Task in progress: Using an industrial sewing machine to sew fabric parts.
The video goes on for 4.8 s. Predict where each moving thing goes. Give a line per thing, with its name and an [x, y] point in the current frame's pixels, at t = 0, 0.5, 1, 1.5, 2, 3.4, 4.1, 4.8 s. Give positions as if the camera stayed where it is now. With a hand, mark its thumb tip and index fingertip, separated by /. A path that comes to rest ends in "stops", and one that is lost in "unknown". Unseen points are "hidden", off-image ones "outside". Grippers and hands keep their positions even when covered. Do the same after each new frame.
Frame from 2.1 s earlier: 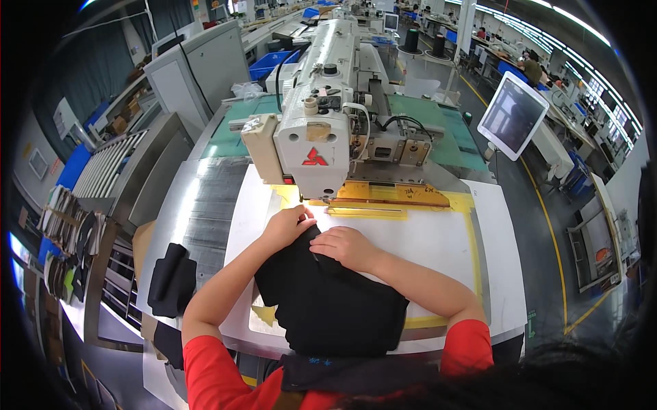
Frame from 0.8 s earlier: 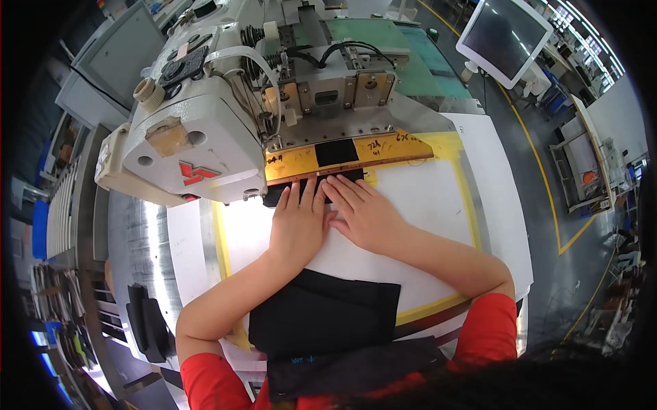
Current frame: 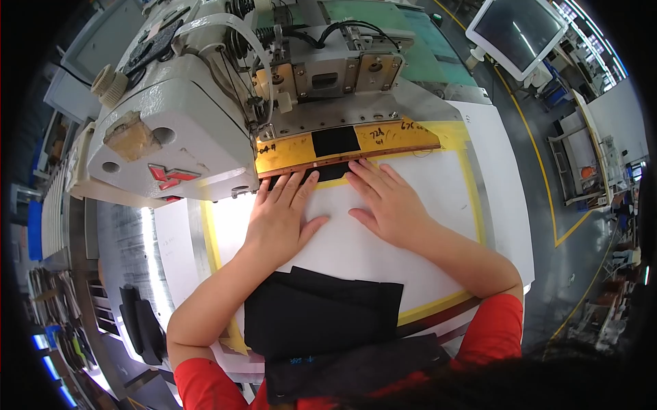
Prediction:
large black fabric panel: [326, 312] [326, 312] [326, 312] [326, 312] [326, 312] [326, 312] [326, 309] [321, 256]
left hand: [323, 219]/[312, 172] [331, 227]/[317, 180] [317, 232]/[301, 188] [318, 231]/[304, 189] [316, 232]/[300, 191] [315, 234]/[299, 192] [311, 314]/[310, 294] [298, 226]/[296, 217]
right hand: [353, 213]/[350, 175] [355, 213]/[352, 174] [358, 213]/[354, 177] [357, 212]/[357, 175] [357, 213]/[358, 177] [361, 212]/[359, 179] [359, 204]/[357, 179] [329, 207]/[333, 200]

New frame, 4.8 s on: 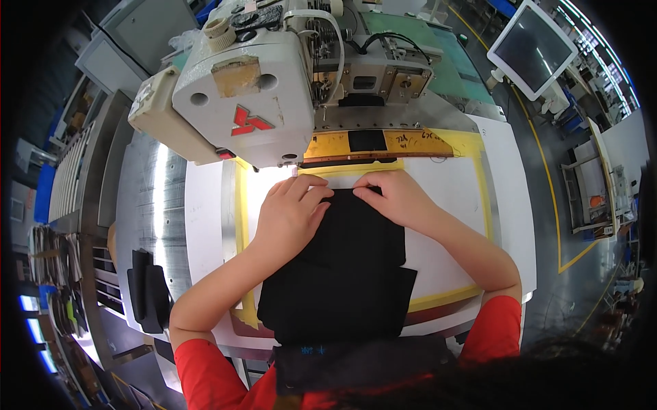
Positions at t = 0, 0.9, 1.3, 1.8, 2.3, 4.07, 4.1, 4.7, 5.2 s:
large black fabric panel: [344, 236] [343, 205] [340, 203] [345, 202] [338, 199] [342, 205] stops
left hand: [327, 206]/[326, 197] [329, 213]/[322, 178] stops
right hand: [356, 193]/[359, 189] [350, 165]/[361, 162] [348, 204]/[343, 175] [384, 210]/[391, 175] [357, 209]/[357, 176] [365, 201]/[363, 171] stops

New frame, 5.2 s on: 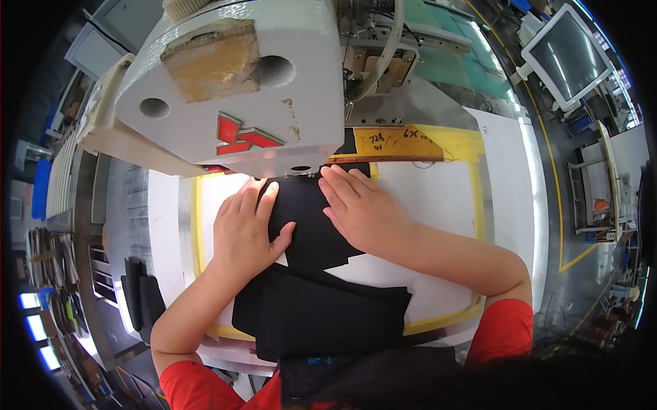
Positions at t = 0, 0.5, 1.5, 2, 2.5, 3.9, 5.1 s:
left hand: [287, 223]/[273, 185] [282, 221]/[270, 186] [349, 228]/[350, 184] [350, 225]/[352, 185] [351, 223]/[351, 184] [344, 219]/[349, 184] [329, 291]/[350, 278]
right hand: [329, 211]/[326, 182] [348, 218]/[343, 187] [372, 182]/[369, 166] [361, 162]/[364, 156] [374, 199]/[368, 187] [368, 198]/[366, 189] [337, 242]/[322, 217]

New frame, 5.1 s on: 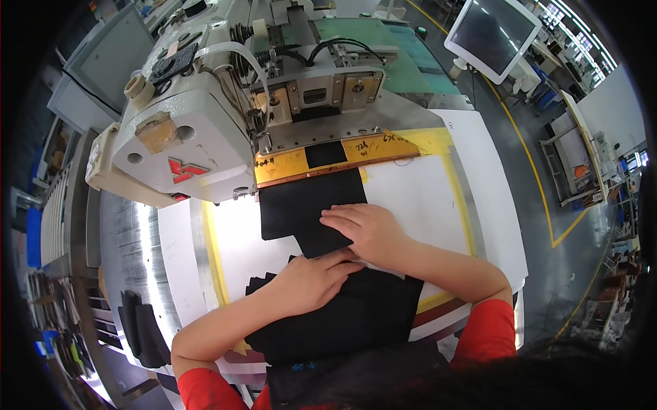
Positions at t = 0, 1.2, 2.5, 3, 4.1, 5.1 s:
large black fabric panel: [311, 210] [297, 255] [345, 260] [319, 261] [281, 290] [322, 265]
left hand: [342, 284]/[359, 269] [339, 271]/[347, 238] [286, 269]/[288, 206] [254, 257]/[247, 193] [239, 267]/[263, 226] [283, 258]/[287, 224]
right hand: [342, 239]/[326, 218] [344, 338]/[326, 322] [382, 302]/[386, 263] [348, 309]/[350, 275] [380, 289]/[326, 262] [389, 265]/[363, 235]

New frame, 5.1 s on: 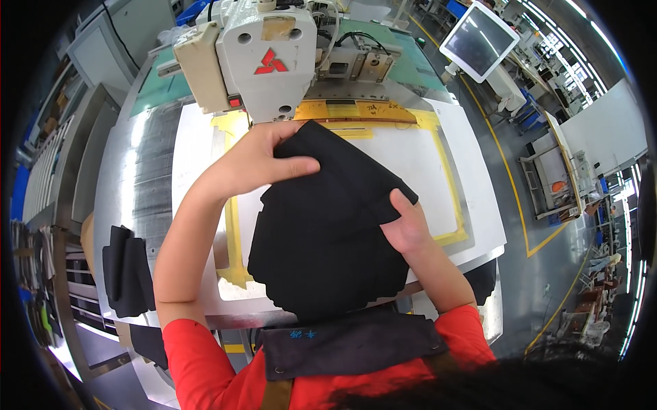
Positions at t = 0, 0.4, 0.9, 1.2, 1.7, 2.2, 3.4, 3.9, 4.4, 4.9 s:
large black fabric panel: [339, 184] [358, 199] [358, 211] [357, 214] [356, 214] [356, 217] [353, 224] [342, 205] [337, 185] [333, 174]
left hand: [311, 167]/[315, 145] [339, 181]/[343, 164] [351, 190]/[354, 181] [351, 194]/[353, 185] [345, 199]/[347, 193] [353, 197]/[352, 191] [352, 207]/[351, 196] [345, 172]/[332, 165] [296, 133]/[312, 146] [283, 132]/[313, 140]
right hand: [395, 189]/[371, 170] [395, 189]/[382, 175] [395, 195]/[383, 181] [396, 194]/[382, 183] [393, 195]/[375, 184] [397, 187]/[380, 179] [395, 187]/[378, 179] [415, 173]/[384, 169] [408, 186]/[394, 187] [412, 185]/[393, 187]

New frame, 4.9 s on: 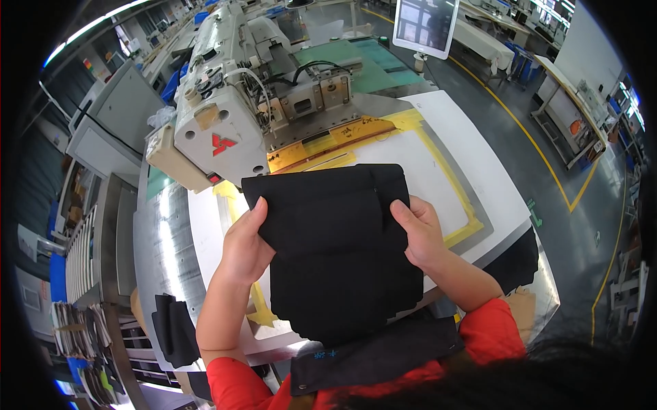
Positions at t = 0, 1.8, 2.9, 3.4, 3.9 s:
large black fabric panel: [324, 210] [515, 220] [493, 269] hidden hidden
left hand: [255, 195]/[289, 190] [329, 221]/[345, 218] [335, 266]/[310, 221] [316, 261]/[291, 242] [310, 246]/[287, 234]
right hand: [393, 200]/[376, 207] [561, 209]/[553, 201] [524, 215]/[518, 223] [340, 190]/[345, 192] [340, 174]/[340, 176]

